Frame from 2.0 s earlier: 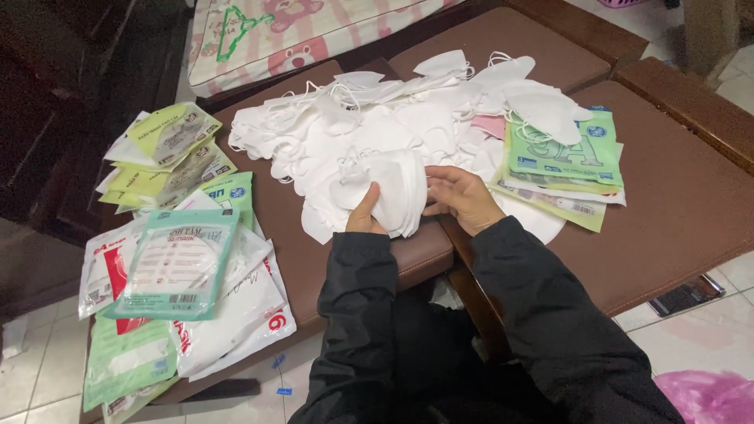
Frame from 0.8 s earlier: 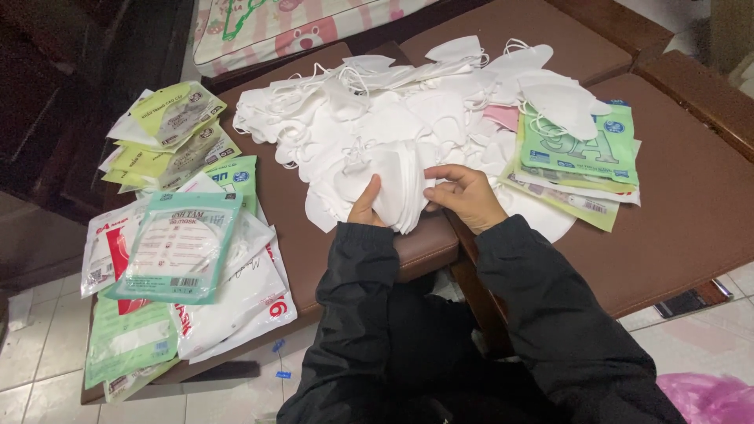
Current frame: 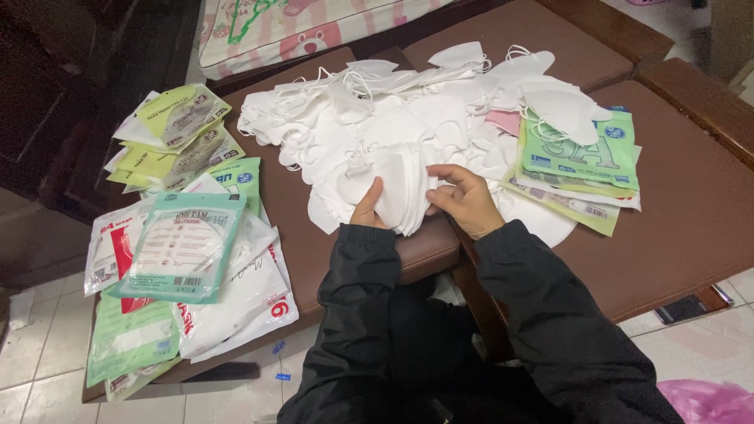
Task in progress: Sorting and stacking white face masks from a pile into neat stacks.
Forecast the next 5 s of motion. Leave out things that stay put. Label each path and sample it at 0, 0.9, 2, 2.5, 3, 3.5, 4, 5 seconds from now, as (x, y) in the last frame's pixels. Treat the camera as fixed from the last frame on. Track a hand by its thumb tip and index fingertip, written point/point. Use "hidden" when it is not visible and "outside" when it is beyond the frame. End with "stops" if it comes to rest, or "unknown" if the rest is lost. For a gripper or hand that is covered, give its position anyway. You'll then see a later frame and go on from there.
stack of white face masks: (392, 187) (394, 187) (394, 187) (394, 186) (394, 187) (394, 188) (393, 188) (420, 180)
left hand: (382, 175)/(397, 164) (382, 174)/(397, 167) (381, 176)/(396, 166) (381, 175)/(395, 164) (383, 175)/(398, 166) (383, 176)/(396, 167) (382, 175)/(396, 166) (503, 174)/(508, 162)
right hand: (427, 194)/(426, 170) (431, 190)/(435, 159) (425, 198)/(434, 153) (427, 197)/(423, 172) (426, 190)/(425, 180) (432, 187)/(428, 158) (426, 189)/(426, 177) (432, 185)/(438, 166)

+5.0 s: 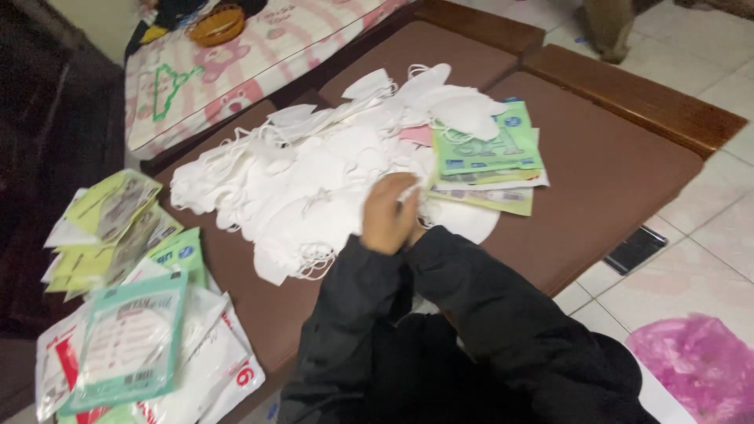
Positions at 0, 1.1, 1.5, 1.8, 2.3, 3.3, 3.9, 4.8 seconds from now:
stack of white face masks: (353, 212) (355, 231) (349, 202) (361, 184) (336, 217) (335, 245) (350, 242) hidden
green Bao An 9A mask bag: (487, 144) (328, 132) (289, 248) (276, 260) (275, 262) (248, 246) (281, 237) (319, 228)
left hand: (416, 191)/(417, 179) (285, 180)/(286, 167) (262, 231)/(242, 219) (318, 267)/(295, 255) (310, 283)/(309, 282) (298, 246)/(287, 235) (320, 241)/(314, 224) (365, 246)/(356, 229)
right hand: (364, 215)/(367, 194) (358, 215)/(370, 194) (369, 203)/(372, 189) (384, 193)/(388, 181) (359, 218)/(345, 191) (350, 235)/(341, 213) (356, 234)/(364, 233) (350, 231)/(346, 226)

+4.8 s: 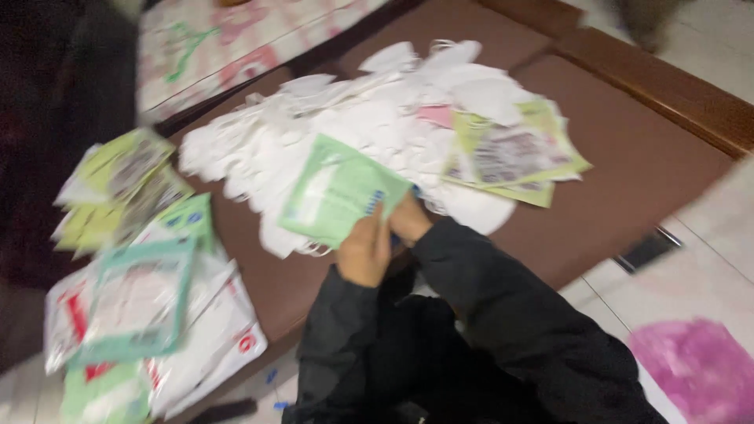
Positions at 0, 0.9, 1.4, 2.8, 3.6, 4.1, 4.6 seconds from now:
green Bao An 9A mask bag: (342, 194) (307, 180) (344, 177) (338, 199) (56, 313) (97, 298) (81, 307)
left hand: (388, 215)/(381, 197) (349, 212)/(332, 206) (339, 222)/(323, 226) (340, 250)/(325, 234) (61, 341)/(14, 364) (86, 327)/(48, 353) (111, 313)/(63, 334)
right hand: (370, 200)/(365, 196) (371, 183)/(372, 169) (385, 170)/(397, 160) (357, 198)/(360, 173) (375, 188)/(369, 184) (367, 201)/(361, 196) (368, 201)/(363, 196)

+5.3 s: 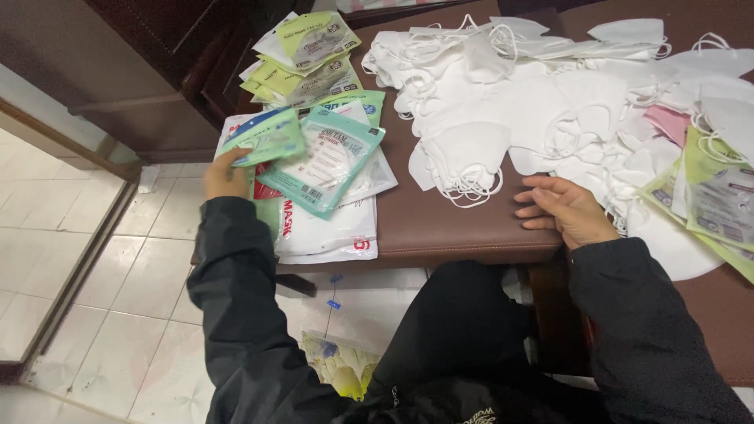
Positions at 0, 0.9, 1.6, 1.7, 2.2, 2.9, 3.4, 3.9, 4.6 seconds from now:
green Bao An 9A mask bag: (264, 137) (242, 155) (261, 143) stops
stack of white face masks: hidden hidden hidden hidden (543, 126) (539, 127) (476, 92) (479, 93) (484, 108)
white face mask: hidden hidden hidden hidden hidden hidden (558, 102) (551, 97) (541, 64)
left hand: (242, 164)/(250, 151) (229, 160)/(226, 147) (475, 143)/(455, 125) (479, 136)/(465, 123) (527, 132)/(518, 113) (535, 129)/(529, 92) (455, 101)/(458, 85) (464, 95)/(465, 83) (465, 65)/(492, 71)
right hand: (532, 192)/(525, 182) (529, 193)/(523, 182) (521, 192)/(516, 180) (524, 188)/(520, 176) (545, 146)/(585, 111) (560, 133)/(564, 130) (598, 116)/(607, 104) (579, 86)/(586, 82) (575, 59)/(574, 65)

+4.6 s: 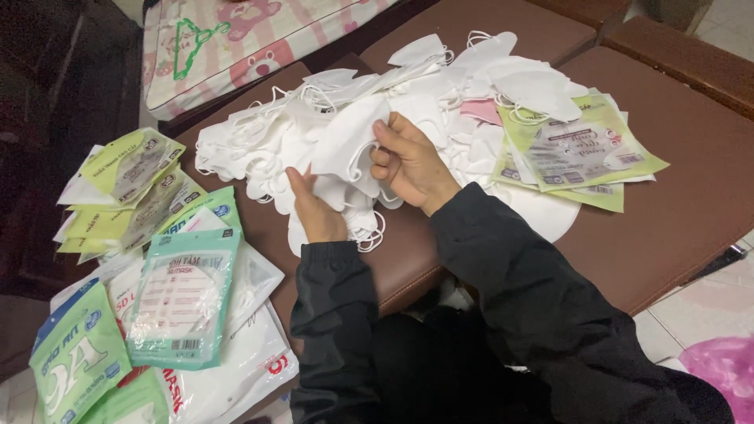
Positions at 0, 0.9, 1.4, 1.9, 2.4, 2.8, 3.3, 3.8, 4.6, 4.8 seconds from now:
stack of white face masks: (326, 188) (270, 180) (265, 179) (301, 176) (326, 180) (342, 185) (347, 187) (349, 187) (350, 196) (364, 194)
loose bunch of white face masks: (359, 220) (331, 219) (344, 162) (413, 168) (418, 197) stops
white face mask: hidden hidden hidden hidden (420, 150) (374, 141) (349, 181) hidden hidden hidden
white face mask: hidden hidden hidden hidden hidden hidden hidden (420, 164) (390, 142) (370, 187)
left hand: (283, 165)/(317, 151) (242, 211)/(250, 208) (244, 211)/(240, 210) (288, 196)/(282, 183) (310, 193)/(308, 180) (307, 175)/(327, 169) (322, 189)/(324, 181) (318, 190)/(292, 161) (304, 173)/(328, 167) (337, 177)/(333, 170)
right hand: (374, 123)/(376, 127) (332, 246)/(331, 191) (370, 167)/(356, 139) (416, 170)/(416, 126) (454, 147)/(433, 135) (408, 143)/(393, 136) (421, 164)/(398, 152) (425, 162)/(435, 124) (421, 105)/(423, 97) (384, 142)/(386, 134)

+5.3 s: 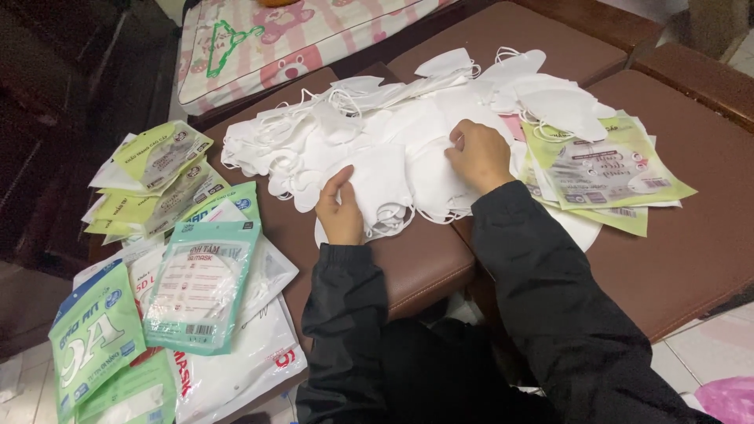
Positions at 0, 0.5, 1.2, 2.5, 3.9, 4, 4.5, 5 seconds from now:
white face mask: (438, 167) (439, 154) (388, 181) hidden hidden hidden hidden hidden
white face mask: hidden hidden hidden hidden hidden hidden (423, 153) (422, 130)
left hand: (346, 185)/(349, 166) (339, 186)/(345, 170) (357, 171)/(354, 169) (358, 172)/(355, 168) (360, 175)/(355, 170) (340, 174)/(336, 171) (330, 184)/(327, 170) (330, 170)/(329, 168)
right hand: (453, 153)/(455, 138) (469, 117)/(473, 116) (415, 146)/(417, 142) (411, 142)/(413, 136) (395, 159)/(402, 143) (405, 150)/(412, 135) (437, 161)/(445, 135) (428, 130)/(442, 116)

